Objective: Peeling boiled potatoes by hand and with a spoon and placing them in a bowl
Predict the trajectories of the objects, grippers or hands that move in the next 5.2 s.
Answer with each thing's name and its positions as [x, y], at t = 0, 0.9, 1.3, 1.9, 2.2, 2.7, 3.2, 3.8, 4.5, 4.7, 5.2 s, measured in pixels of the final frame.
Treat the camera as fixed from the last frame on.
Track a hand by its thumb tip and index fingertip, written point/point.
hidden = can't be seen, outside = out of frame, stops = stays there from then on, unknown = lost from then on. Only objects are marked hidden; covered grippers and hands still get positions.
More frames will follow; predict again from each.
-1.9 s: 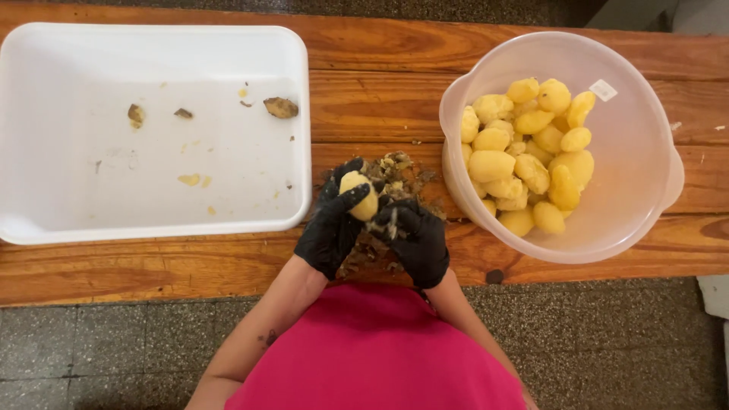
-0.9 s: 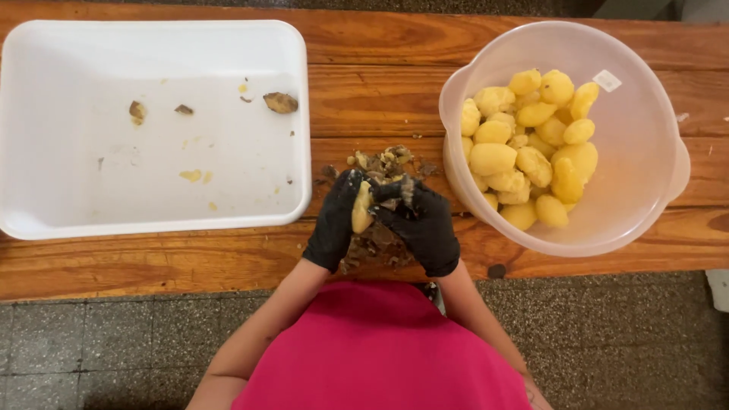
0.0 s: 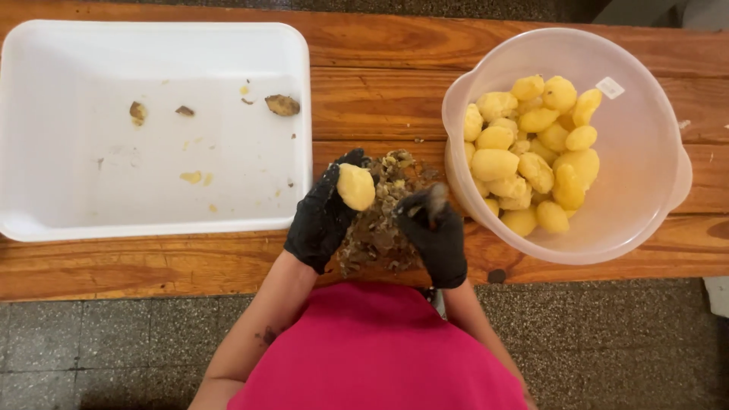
large peeled yellow potato: [355, 187] [393, 144] [531, 226] stops
small oval potato: [282, 105] [282, 105] [282, 105] [282, 107] [347, 180] [403, 201] [399, 189] [395, 198] [397, 210] [394, 216] [400, 221]
metal spoon with orange handle: [435, 203] [427, 208] [404, 200] [401, 208] [427, 199] [440, 191] [440, 175] [432, 181] [418, 181] [414, 186] [428, 185]
left hand: [338, 162]/[347, 155] [395, 130]/[393, 104] [465, 129]/[484, 88] [279, 112]/[285, 97] [341, 186]/[346, 157] [397, 216]/[402, 180] [382, 203]/[392, 173] [373, 199]/[373, 172] [383, 206]/[392, 188] [377, 198]/[379, 180] [387, 209]/[394, 192]
right hand: [395, 218]/[415, 216] [403, 219]/[403, 216] [398, 223]/[405, 204] [404, 229]/[409, 200] [391, 216]/[397, 194] [417, 204]/[418, 190] [434, 188]/[422, 182] [439, 186]/[417, 182] [422, 187]/[404, 184] [420, 191]/[404, 188] [413, 213]/[417, 195]

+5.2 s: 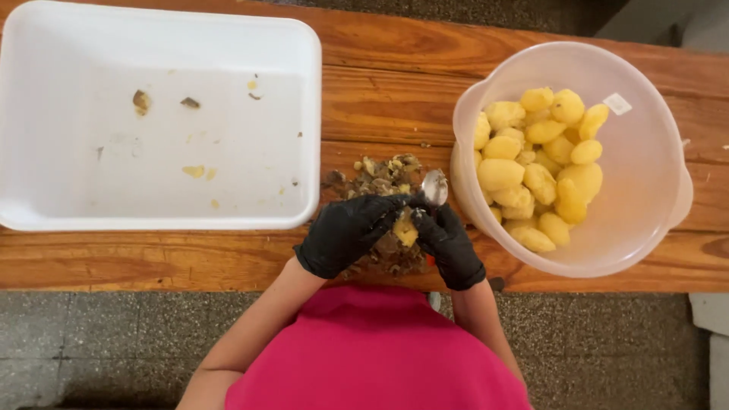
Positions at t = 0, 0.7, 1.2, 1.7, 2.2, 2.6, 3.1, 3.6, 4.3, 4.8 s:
small oval potato: [406, 228] [404, 212] [407, 219] [409, 213] [413, 203] [409, 210] stops
metal spoon with orange handle: [434, 192] [445, 197] [437, 205] [444, 205] [446, 198] [441, 202] stops
left hand: [396, 216]/[404, 199] [398, 211]/[392, 195] [378, 206]/[380, 190] [392, 228]/[394, 208] [401, 227]/[396, 205] [388, 202]/[385, 192] [381, 195]/[370, 185] [380, 197]/[374, 181] [392, 212]/[383, 200] [373, 190]/[377, 180]
right hand: [418, 219]/[422, 201] [413, 201]/[421, 183] [415, 201]/[414, 192] [412, 194]/[412, 188] [410, 197]/[413, 191] [411, 203]/[413, 196] [411, 205]/[411, 196] [410, 215]/[413, 209] [423, 206]/[411, 197] [406, 212]/[415, 197]

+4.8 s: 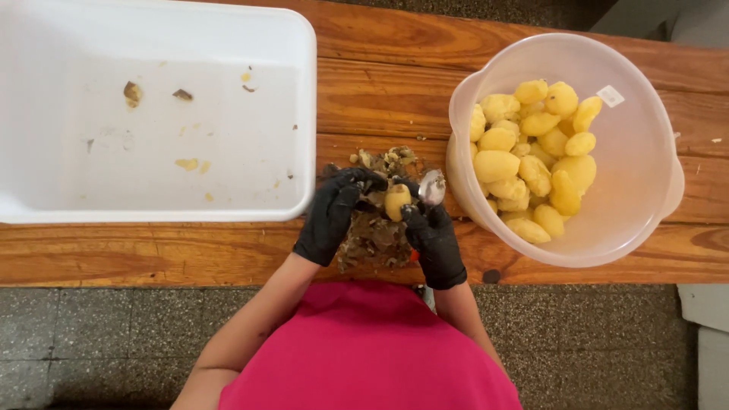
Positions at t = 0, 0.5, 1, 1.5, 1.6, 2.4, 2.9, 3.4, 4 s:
small oval potato: [398, 202] [393, 201] [395, 196] [396, 191] [395, 192] [404, 212] [424, 204] [410, 210] [411, 220]
left hand: [365, 182]/[370, 173] [387, 200]/[380, 188] [369, 191]/[370, 182] [372, 194]/[371, 173] [383, 202]/[377, 177] [386, 199]/[387, 188] [374, 200]/[380, 169] [394, 210]/[390, 195] [341, 190]/[367, 173]
right hand: [399, 205]/[407, 189] [392, 210]/[401, 193] [403, 205]/[400, 200] [405, 193]/[402, 184] [405, 190]/[405, 178] [401, 209]/[403, 207] [430, 181]/[414, 181] [422, 203]/[414, 205] [415, 231]/[425, 218]

